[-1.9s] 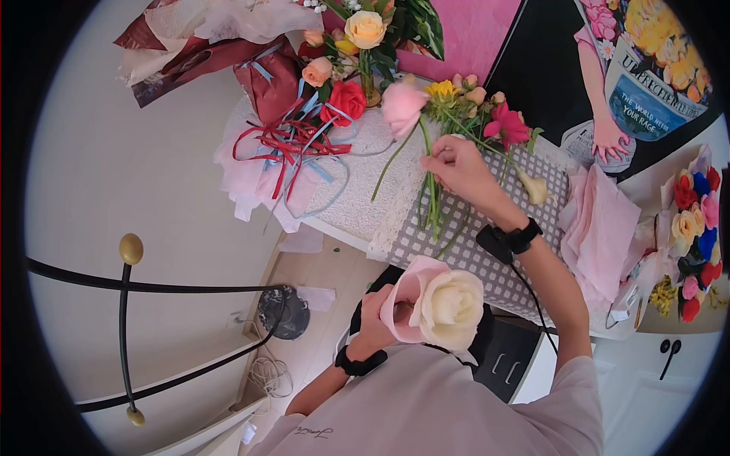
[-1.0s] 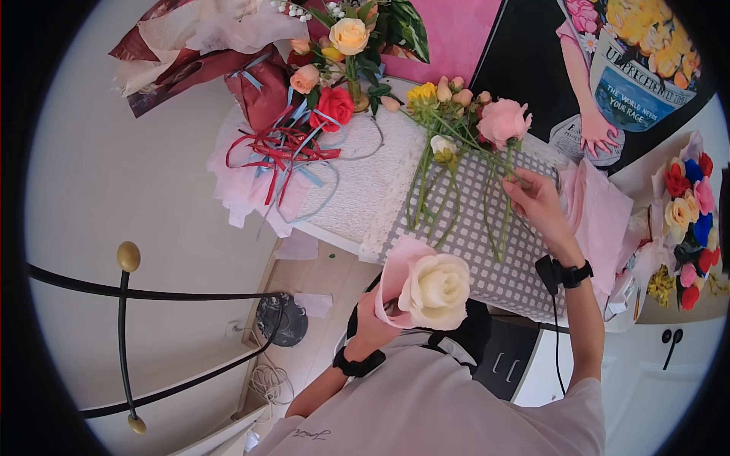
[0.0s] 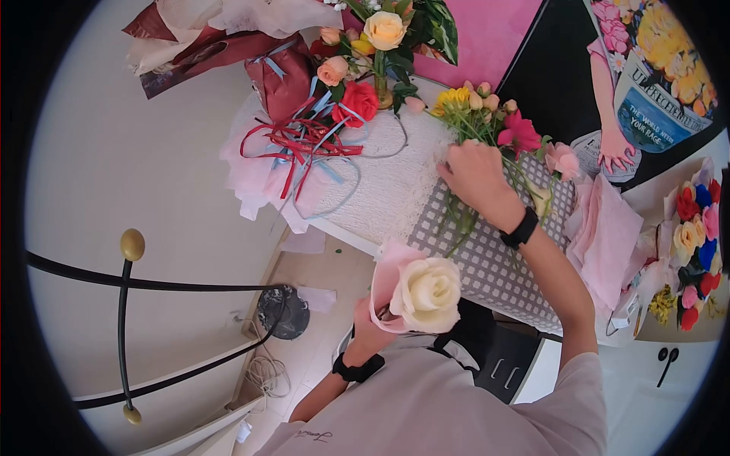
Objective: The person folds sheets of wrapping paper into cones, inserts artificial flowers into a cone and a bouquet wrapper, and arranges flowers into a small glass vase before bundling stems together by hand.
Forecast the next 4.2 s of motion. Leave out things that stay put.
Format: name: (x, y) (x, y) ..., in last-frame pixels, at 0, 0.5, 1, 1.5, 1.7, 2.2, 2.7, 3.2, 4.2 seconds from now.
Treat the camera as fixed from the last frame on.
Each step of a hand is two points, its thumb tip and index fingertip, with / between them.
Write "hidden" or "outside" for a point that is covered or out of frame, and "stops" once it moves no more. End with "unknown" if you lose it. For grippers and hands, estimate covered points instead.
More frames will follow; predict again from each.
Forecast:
white rose in pink paper cone: (413, 292) (407, 282) (438, 306) (426, 288) (427, 296) (456, 302) (450, 258) (454, 257) (472, 215)
yellow sunflower stem: (453, 104) (455, 111) (458, 100) (480, 77) (513, 50) (677, 233) (658, 206) (603, 198) (473, 313)
left hand: (418, 311)/(402, 288) (415, 305)/(401, 277) (428, 320)/(413, 297) (429, 314)/(416, 289) (431, 320)/(417, 292) (440, 311)/(427, 287) (439, 286)/(426, 272) (445, 285)/(431, 270) (440, 304)/(429, 277)
right hand: (446, 168)/(456, 165) (478, 164)/(488, 154) (482, 146)/(489, 145) (513, 113)/(501, 120) (542, 119)/(526, 119) unknown

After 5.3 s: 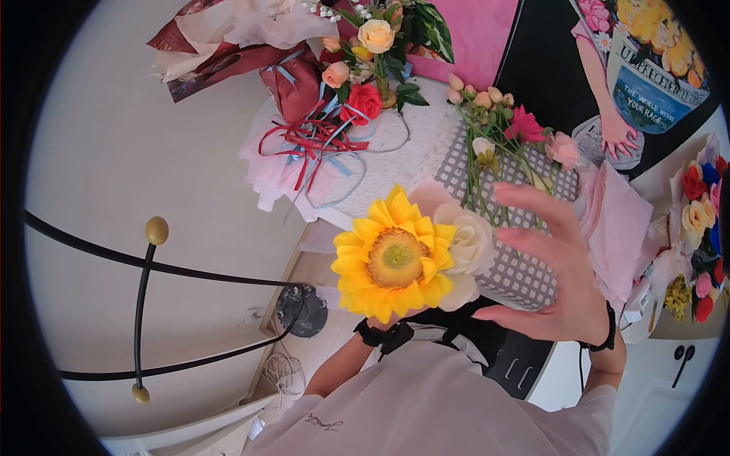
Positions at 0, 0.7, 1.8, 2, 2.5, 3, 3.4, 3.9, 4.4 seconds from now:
white rose in pink paper cone: (454, 242) (485, 222) (533, 239) (542, 242) (517, 283) (486, 285) (470, 276) (454, 262) (435, 244)
yellow sunflower stem: (395, 256) (480, 274) (545, 284) (541, 289) (648, 242) (587, 127) (562, 125) stops
pale pink tulip stem: (455, 82) (455, 82) (455, 82) (455, 82) (455, 82) (455, 82) (455, 82) (451, 83) (462, 56)
left hand: (435, 292)/(431, 264) (464, 317)/(468, 282) (516, 312)/(517, 276) (518, 313)/(522, 280) (502, 313)/(500, 290) (472, 309)/(467, 271) (463, 304)/(457, 267) (448, 288)/(439, 253) (434, 270)/(420, 240)
right hand: (482, 315)/(489, 247) (505, 329)/(525, 263) (548, 317)/(580, 253) (539, 319)/(567, 260) (637, 240)/(664, 212) (579, 141)/(590, 115) (525, 141)/(532, 126) (479, 161)/(487, 147) (487, 144)/(489, 141)

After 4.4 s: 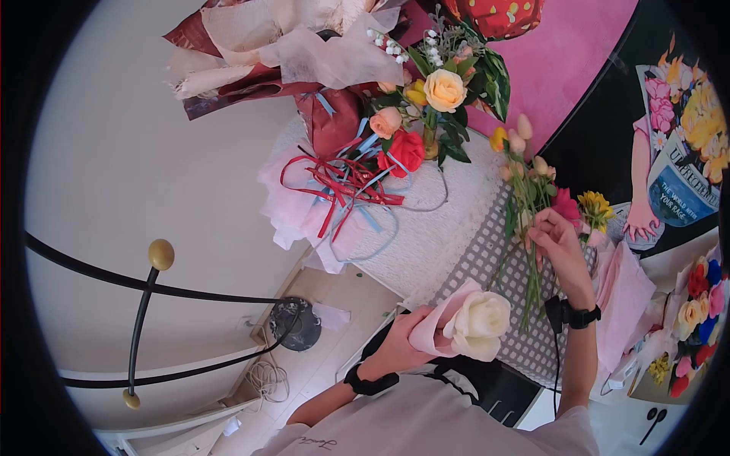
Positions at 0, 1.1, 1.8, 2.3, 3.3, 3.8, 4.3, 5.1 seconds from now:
white rose in pink paper cone: (460, 323) (461, 314) (481, 319) (483, 323) (557, 218) (572, 242) (480, 306) (409, 346)
yellow tulip stem: (498, 139) (582, 67) hidden hidden (492, 147) stops
pale pink tulip stem: (524, 127) (609, 90) (495, 131) (502, 154) stops
left hand: (454, 348)/(446, 317) (474, 339)/(464, 293) (483, 345)/(474, 294) (488, 341)/(482, 292) (511, 270)/(516, 241) (525, 303)/(532, 269) (445, 372)/(459, 330) (412, 363)/(416, 338)
right hand: (529, 231)/(532, 229) (563, 207)/(560, 198) (511, 231)/(519, 229) (520, 227)/(525, 208) (521, 278)/(529, 241) (577, 309)/(625, 232) (528, 360)/(605, 295) (551, 258)/(562, 252)

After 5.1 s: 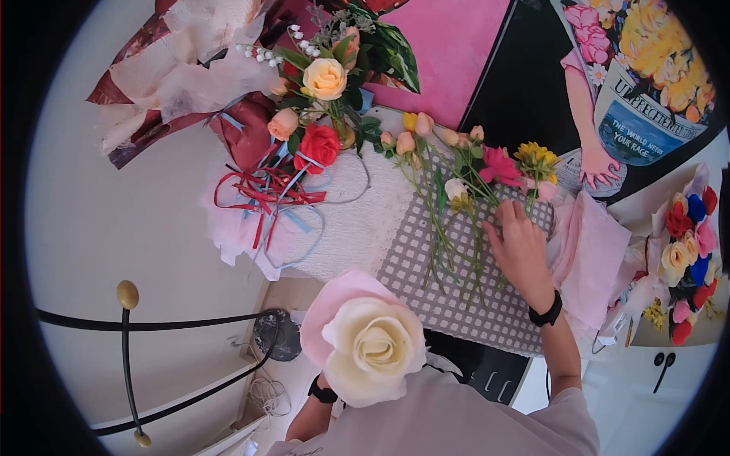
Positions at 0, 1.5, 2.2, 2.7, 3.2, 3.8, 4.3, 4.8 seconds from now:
white rose in pink paper cone: (363, 340) (372, 329) (553, 347) (626, 346) (615, 350) (614, 345) (610, 302) (649, 216)
peach rosebud spray: (463, 139) (489, 125) (468, 146) stops
left hand: (369, 356)/(370, 330) (410, 347)/(401, 350) (515, 384)/(531, 363) unknown
right hand: (492, 225)/(503, 216) (512, 240)/(518, 230) (504, 393)/(515, 355) (582, 351)/(584, 344) (572, 356)/(574, 351) (566, 353)/(569, 345) (559, 320)/(560, 314) (610, 222)/(615, 209)

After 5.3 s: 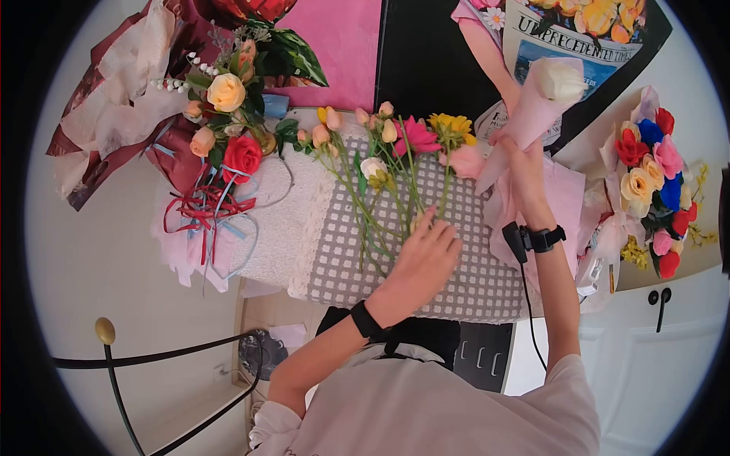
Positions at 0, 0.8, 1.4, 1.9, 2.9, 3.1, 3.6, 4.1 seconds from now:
white rose in pink paper cone: (536, 108) (518, 93) (520, 90) (515, 86) (518, 91) (521, 93) (515, 80) (502, 92)
pink rose stem: (465, 161) (420, 174) (425, 177) stops
yellow sunflower stem: (452, 131) (420, 129) stops
peach rosebud spray: (380, 123) (365, 124) stops
cream calla lily stem: (417, 223) (347, 212) (362, 228) stops
magenta lily stem: (415, 137) (392, 138) stops
small white flower stem: (374, 171) (348, 159) stops
left hand: (457, 259)/(456, 245) (377, 249)/(366, 223) (433, 296)/(440, 280) (437, 291)/(439, 280) (431, 300)/(433, 289) (374, 300)/(376, 289) (155, 249)/(141, 241) (167, 152)/(133, 150)
right hand: (504, 136)/(507, 124) (481, 121)/(497, 108) (477, 116)/(488, 108) (476, 118)/(482, 100) (476, 123)/(508, 104) (477, 125)/(510, 104) (491, 106)/(500, 92) (476, 126)/(493, 106)

